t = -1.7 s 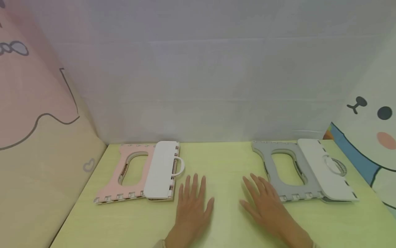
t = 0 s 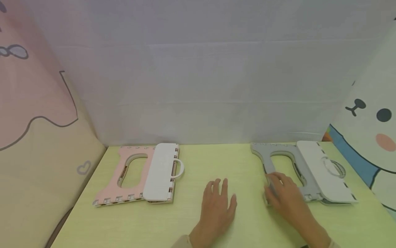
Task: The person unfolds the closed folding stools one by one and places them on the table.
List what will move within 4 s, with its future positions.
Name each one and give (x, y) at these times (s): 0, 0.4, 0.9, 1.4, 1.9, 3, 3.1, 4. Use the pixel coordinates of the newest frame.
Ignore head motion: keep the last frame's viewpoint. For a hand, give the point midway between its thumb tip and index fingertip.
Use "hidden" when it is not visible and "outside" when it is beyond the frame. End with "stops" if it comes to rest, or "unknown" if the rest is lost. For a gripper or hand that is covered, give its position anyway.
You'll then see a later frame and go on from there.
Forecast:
left hand: (229, 187) (236, 187) (244, 187) (252, 187) (258, 188) (274, 191) (275, 191) (282, 195)
right hand: (266, 181) (272, 179) (284, 176) (296, 173) (308, 171) (330, 168) (331, 169) (345, 172)

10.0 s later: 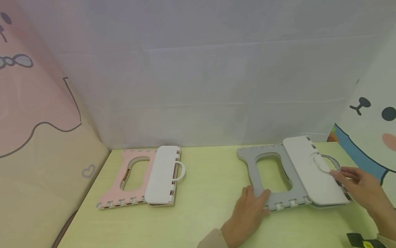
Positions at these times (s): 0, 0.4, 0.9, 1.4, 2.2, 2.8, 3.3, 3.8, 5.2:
gray and white folding stool: (293, 174) (291, 173) (289, 172) (287, 172) (284, 172) (282, 172) stops
left hand: (269, 204) (266, 204) (263, 204) (261, 205) (256, 207) (253, 207) (251, 208) (250, 209) (251, 212)
right hand: (339, 168) (338, 167) (335, 166) (333, 165) (328, 164) (326, 164) (324, 164) stops

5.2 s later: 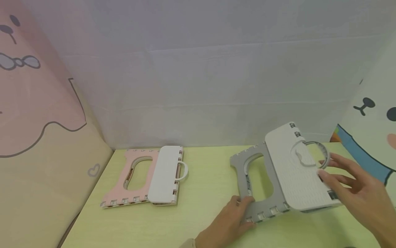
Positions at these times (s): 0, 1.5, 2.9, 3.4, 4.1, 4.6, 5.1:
gray and white folding stool: (282, 172) (281, 170) (278, 168) (277, 168) (274, 167) stops
left hand: (254, 212) (257, 212) (259, 212) (260, 213) stops
right hand: (324, 162) (321, 163) (310, 159) (305, 160) (298, 160) (295, 158) (291, 158)

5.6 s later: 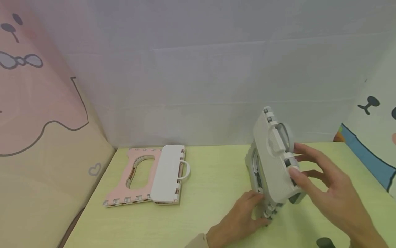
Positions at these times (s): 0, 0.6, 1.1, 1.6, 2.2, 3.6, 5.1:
right hand: (291, 157) (287, 158) (282, 160) (284, 160) (290, 163) (287, 178) (276, 193)

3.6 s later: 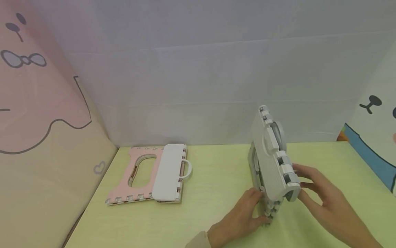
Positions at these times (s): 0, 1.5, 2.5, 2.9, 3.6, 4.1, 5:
right hand: (289, 177) (278, 192) (272, 195) (271, 196) (270, 195) (269, 197) (268, 198)

